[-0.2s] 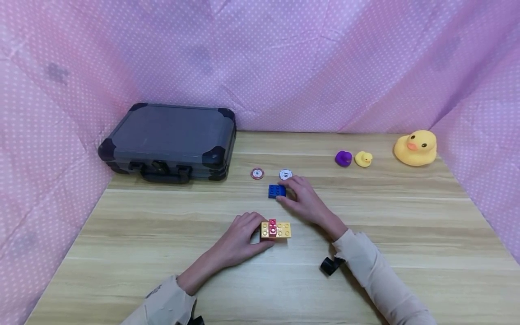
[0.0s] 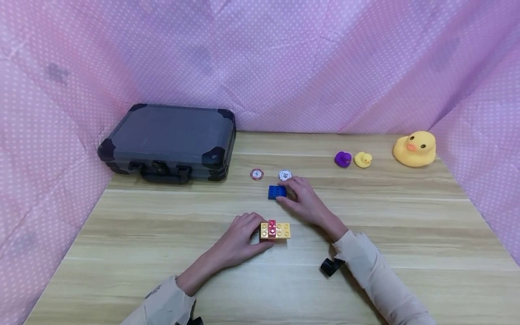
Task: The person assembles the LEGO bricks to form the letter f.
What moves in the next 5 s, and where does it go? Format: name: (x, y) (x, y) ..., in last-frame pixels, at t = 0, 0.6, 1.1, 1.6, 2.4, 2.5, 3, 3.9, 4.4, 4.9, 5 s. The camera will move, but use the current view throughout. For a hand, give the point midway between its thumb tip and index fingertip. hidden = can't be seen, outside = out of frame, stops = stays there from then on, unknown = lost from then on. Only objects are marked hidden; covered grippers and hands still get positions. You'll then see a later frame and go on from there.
blue LEGO brick: (277, 192) (278, 194) (280, 201) (279, 211) (280, 223) stops
right hand: (277, 192) (279, 195) (282, 204) (281, 214) (279, 227) stops

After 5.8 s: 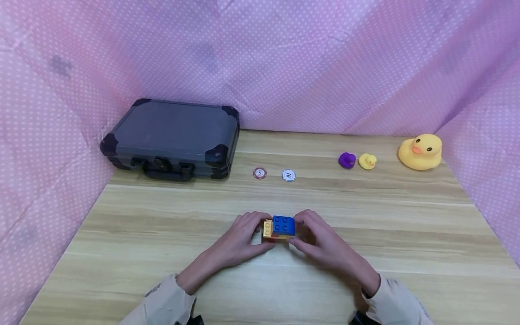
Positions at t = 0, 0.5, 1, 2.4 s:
blue LEGO brick: (284, 226) (282, 224) (283, 222) (281, 195)
red and yellow LEGO assembly: (275, 235) (273, 234) (274, 233) (277, 210)
left hand: (271, 234) (263, 233) (264, 231) (266, 207)
right hand: (288, 235) (287, 235) (289, 232) (287, 210)

